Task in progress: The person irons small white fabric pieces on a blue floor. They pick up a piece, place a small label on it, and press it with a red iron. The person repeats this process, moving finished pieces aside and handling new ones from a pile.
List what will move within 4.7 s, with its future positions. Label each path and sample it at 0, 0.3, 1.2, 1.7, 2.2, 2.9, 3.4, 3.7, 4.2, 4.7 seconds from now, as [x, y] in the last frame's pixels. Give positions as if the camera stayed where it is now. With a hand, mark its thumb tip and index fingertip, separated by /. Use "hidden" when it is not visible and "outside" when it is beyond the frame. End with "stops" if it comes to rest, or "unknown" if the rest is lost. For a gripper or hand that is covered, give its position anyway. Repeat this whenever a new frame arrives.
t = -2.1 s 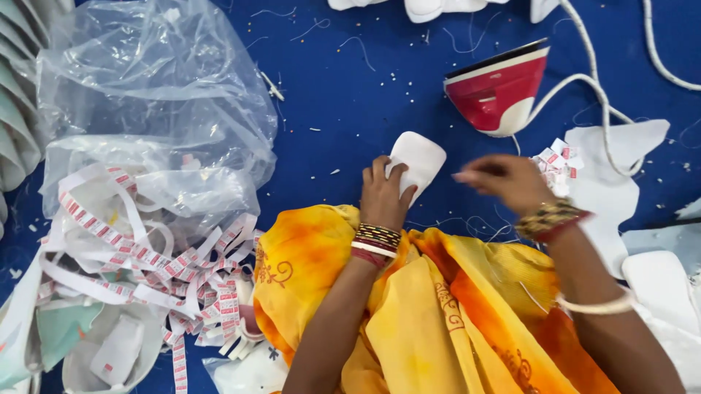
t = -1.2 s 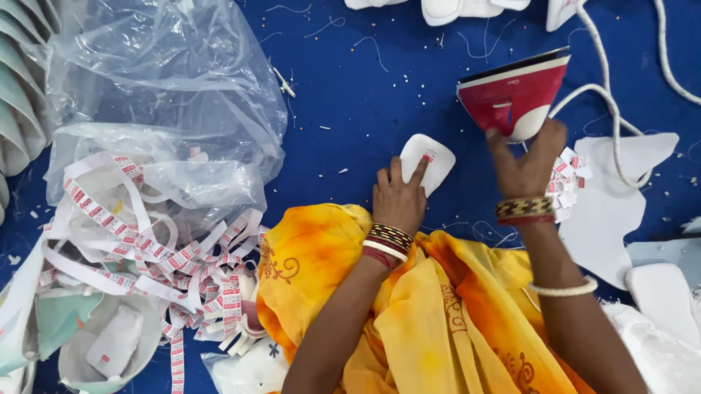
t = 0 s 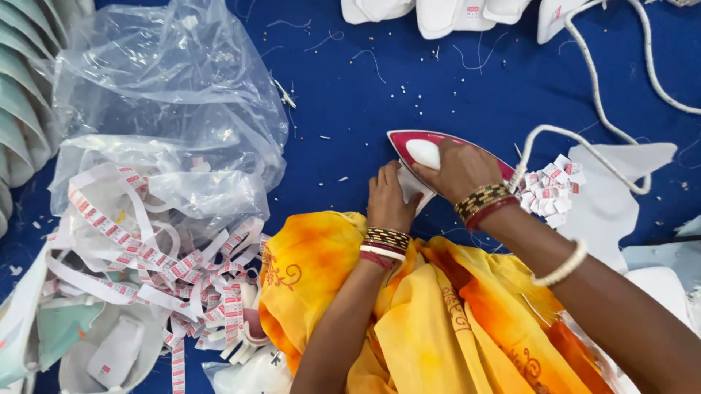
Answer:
red and white iron: [447, 162] [440, 148] [499, 93] stops
white fabric piece: [414, 186] [415, 181] outside [410, 2] stops
white fabric piece: hidden hidden hidden hidden [565, 231] [435, 179] [437, 172] stops
small red-printed label: hidden hidden hidden hidden hidden hidden [472, 180] [443, 159] stops
left hand: [420, 197]/[399, 164] [421, 194]/[392, 166] outside [401, 185]/[402, 169] [450, 218]/[450, 191] [432, 192]/[415, 156] [434, 201]/[432, 172] [432, 206]/[437, 166] stops
right hand: [412, 167]/[442, 152] [409, 148]/[440, 140] [489, 134]/[506, 114] [640, 265]/[653, 244] [594, 228]/[607, 212] [561, 197]/[570, 195] [479, 177]/[483, 172] [445, 153]/[447, 151] [443, 153]/[447, 151] [484, 135]/[519, 120]

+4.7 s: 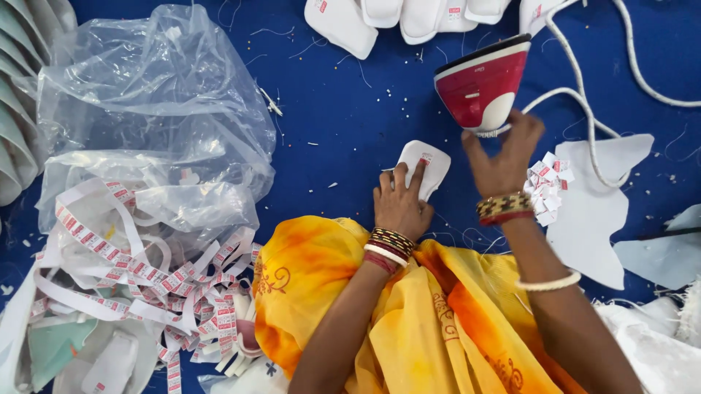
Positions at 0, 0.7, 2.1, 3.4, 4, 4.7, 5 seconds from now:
red and white iron: [483, 86] [454, 142] [453, 69] [504, 81] stops
white fabric piece: [422, 171] [419, 172] [404, 167] hidden hidden hidden hidden
small red-printed label: hidden hidden hidden hidden hidden [479, 173] [425, 152]
left hand: [422, 206]/[421, 162] [422, 205]/[419, 162] [404, 183]/[384, 173] [395, 198]/[395, 183] [415, 193]/[399, 177] [416, 191]/[404, 155] [416, 193]/[406, 176]
right hand: [468, 133]/[500, 116] [420, 151]/[448, 132] [440, 93]/[468, 63] [640, 244]/[691, 222] [539, 177]/[546, 163] [488, 172]/[488, 164] [431, 149]/[432, 146]

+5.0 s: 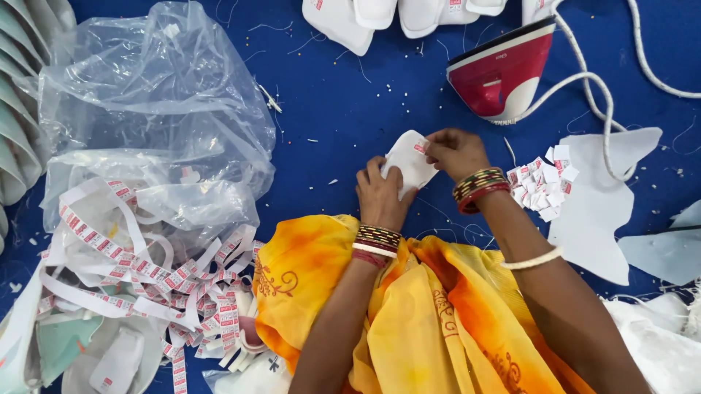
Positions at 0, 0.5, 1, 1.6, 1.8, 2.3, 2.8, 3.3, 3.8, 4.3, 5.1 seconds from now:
red and white iron: [501, 74] [501, 74] [501, 74] [460, 130] [453, 146] [432, 152] [432, 150] [466, 49] [519, 90] [504, 90] [504, 90]
white fabric piece: [409, 163] [407, 163] [406, 160] [408, 162] [407, 163] [399, 172] [401, 172] [382, 155] hidden hidden hidden
small red-printed label: [421, 148] [421, 152] [416, 152] [414, 155] hidden hidden hidden [396, 136] hidden hidden hidden
left hand: [413, 190]/[402, 172] [412, 190]/[410, 158] [409, 187]/[412, 154] [409, 188]/[412, 155] [412, 189]/[414, 154] [408, 190]/[390, 164] [411, 188]/[386, 160] [372, 156]/[357, 141] [405, 84]/[394, 56] [379, 175]/[379, 164] [404, 180]/[406, 174]
right hand: [427, 145]/[428, 142] [424, 153]/[431, 144] [440, 151]/[459, 143] [437, 118]/[469, 114] [415, 146]/[452, 139] [402, 150]/[436, 141] [401, 153]/[432, 145] [447, 85]/[475, 78] [496, 128]/[524, 113] outside/[621, 357] [452, 245]/[439, 200]

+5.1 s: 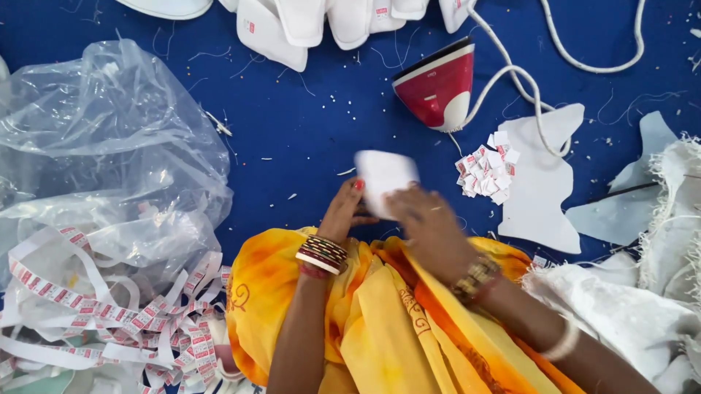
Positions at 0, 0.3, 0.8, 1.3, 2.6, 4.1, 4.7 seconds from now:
red and white iron: [436, 88] [436, 88] [436, 88] [436, 88] [432, 92] [370, 137] [390, 72]
white fabric piece: [387, 183] [369, 175] [372, 171] [371, 166] [366, 168] [366, 178] [341, 172]
small red-printed label: hidden hidden [498, 138] [421, 169] [367, 156] hidden [342, 149]
left hand: [364, 185]/[367, 179] [365, 188]/[350, 170] [367, 191]/[352, 165] [369, 189]/[363, 168] [366, 194]/[364, 160] [367, 190]/[344, 179] [340, 184]/[328, 178]
right hand: [416, 243]/[397, 201] [456, 249]/[437, 218] [508, 140]/[507, 129] [428, 167]/[426, 163] [425, 131]/[461, 112] [342, 146]/[367, 128] [392, 95]/[413, 74]

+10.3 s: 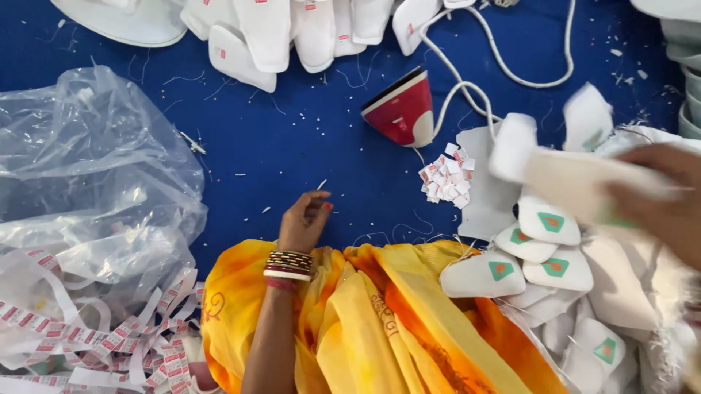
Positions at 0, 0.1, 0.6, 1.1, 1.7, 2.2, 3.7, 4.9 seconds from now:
red and white iron: [401, 111] [401, 111] [401, 111] [401, 111] [401, 111] [401, 111] [391, 115] [330, 174]
white fabric piece: [592, 188] [452, 190] [312, 203] [333, 202] [323, 184] [323, 185] [322, 187] [318, 195]
small red-printed label: hidden hidden hidden hidden [358, 183] [465, 178] [326, 178] hidden
left hand: [327, 207]/[327, 195] [330, 210]/[332, 198] [311, 210]/[292, 180] [254, 202]/[242, 189] [330, 212]/[316, 187] [330, 214]/[315, 188] [330, 218]/[323, 180] [330, 216]/[311, 194]
right hand: [610, 190]/[611, 167] [471, 195]/[471, 175] [436, 159]/[436, 154] [485, 142]/[485, 143] [365, 181]/[363, 179] [465, 181]/[468, 171] [403, 145]/[434, 127] [315, 178]/[342, 162]

